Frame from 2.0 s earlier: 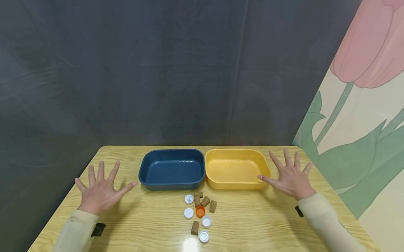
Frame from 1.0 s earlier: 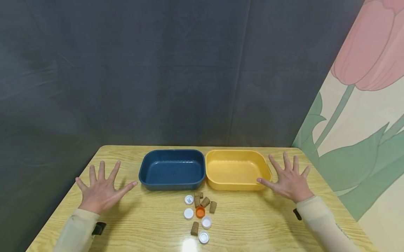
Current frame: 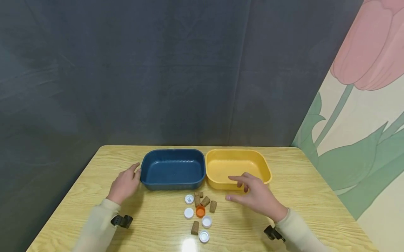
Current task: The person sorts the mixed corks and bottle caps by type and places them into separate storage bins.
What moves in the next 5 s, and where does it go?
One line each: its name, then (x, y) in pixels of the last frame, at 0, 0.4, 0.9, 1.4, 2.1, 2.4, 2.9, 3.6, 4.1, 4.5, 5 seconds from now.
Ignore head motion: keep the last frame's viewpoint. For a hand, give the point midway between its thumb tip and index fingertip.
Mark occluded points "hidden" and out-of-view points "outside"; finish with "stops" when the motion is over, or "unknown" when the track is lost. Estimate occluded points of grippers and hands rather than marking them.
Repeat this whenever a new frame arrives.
brown cork: (213, 206) (213, 206) (213, 206) (213, 207) (214, 205) (215, 199) (224, 179) (234, 159) (234, 159) (234, 161) (235, 163)
right hand: (232, 188) (219, 202) (217, 207) (216, 208) (217, 207) (218, 202) (227, 183) (236, 163) stops

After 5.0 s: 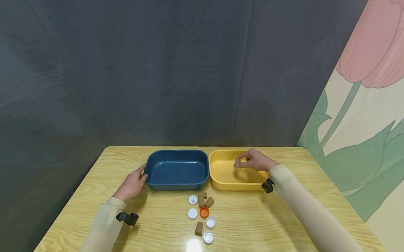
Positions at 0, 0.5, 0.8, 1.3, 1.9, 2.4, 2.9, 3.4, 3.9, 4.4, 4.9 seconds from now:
brown cork: (237, 162) (217, 167) stops
right hand: (240, 164) (240, 165) (235, 171) (226, 192) (216, 218) (214, 222) (214, 223) (217, 224) (217, 225) (213, 226) (213, 224)

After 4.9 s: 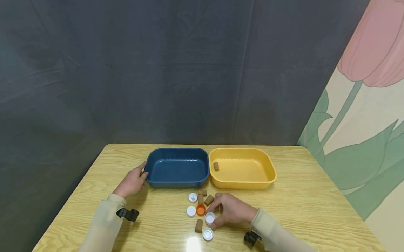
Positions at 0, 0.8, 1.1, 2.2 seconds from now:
white bottle cap: (210, 218) (206, 199) (205, 189) (191, 161)
right hand: (213, 222) (209, 201) (207, 193) (194, 163)

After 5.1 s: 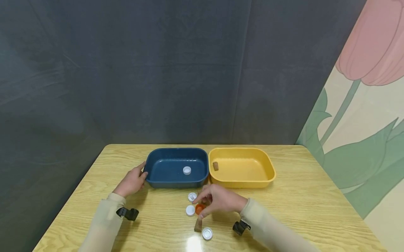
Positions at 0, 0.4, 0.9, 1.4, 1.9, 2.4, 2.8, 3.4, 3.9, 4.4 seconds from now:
brown cork: (198, 225) (198, 225) (198, 225) (199, 226) (199, 226) (199, 220) (202, 202) (214, 173) (222, 160) (225, 158)
right hand: (200, 212) (202, 222) (201, 225) (202, 228) (202, 228) (202, 222) (205, 204) (217, 174) (225, 162) (228, 158)

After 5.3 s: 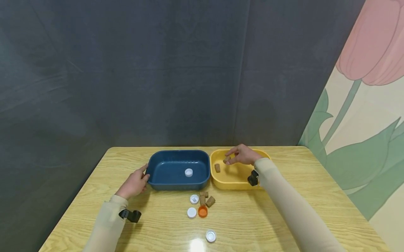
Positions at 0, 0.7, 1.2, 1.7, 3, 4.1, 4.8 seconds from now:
white bottle cap: (211, 237) (211, 237) (211, 237) (211, 237) (211, 237) (210, 236) (211, 228)
right hand: (230, 159) (231, 161) (225, 170) (220, 194) (215, 237) (215, 239) (215, 232)

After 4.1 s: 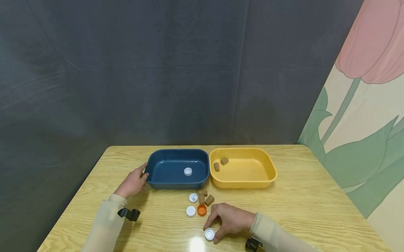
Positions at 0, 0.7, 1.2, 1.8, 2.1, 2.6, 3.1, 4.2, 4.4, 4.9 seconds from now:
white bottle cap: (210, 235) (210, 227) (210, 210) (204, 186) (199, 175) (191, 163) (187, 161) (176, 180) stops
right hand: (214, 238) (215, 230) (214, 214) (208, 190) (202, 179) (195, 167) (190, 164) (187, 166) (187, 166) (187, 170)

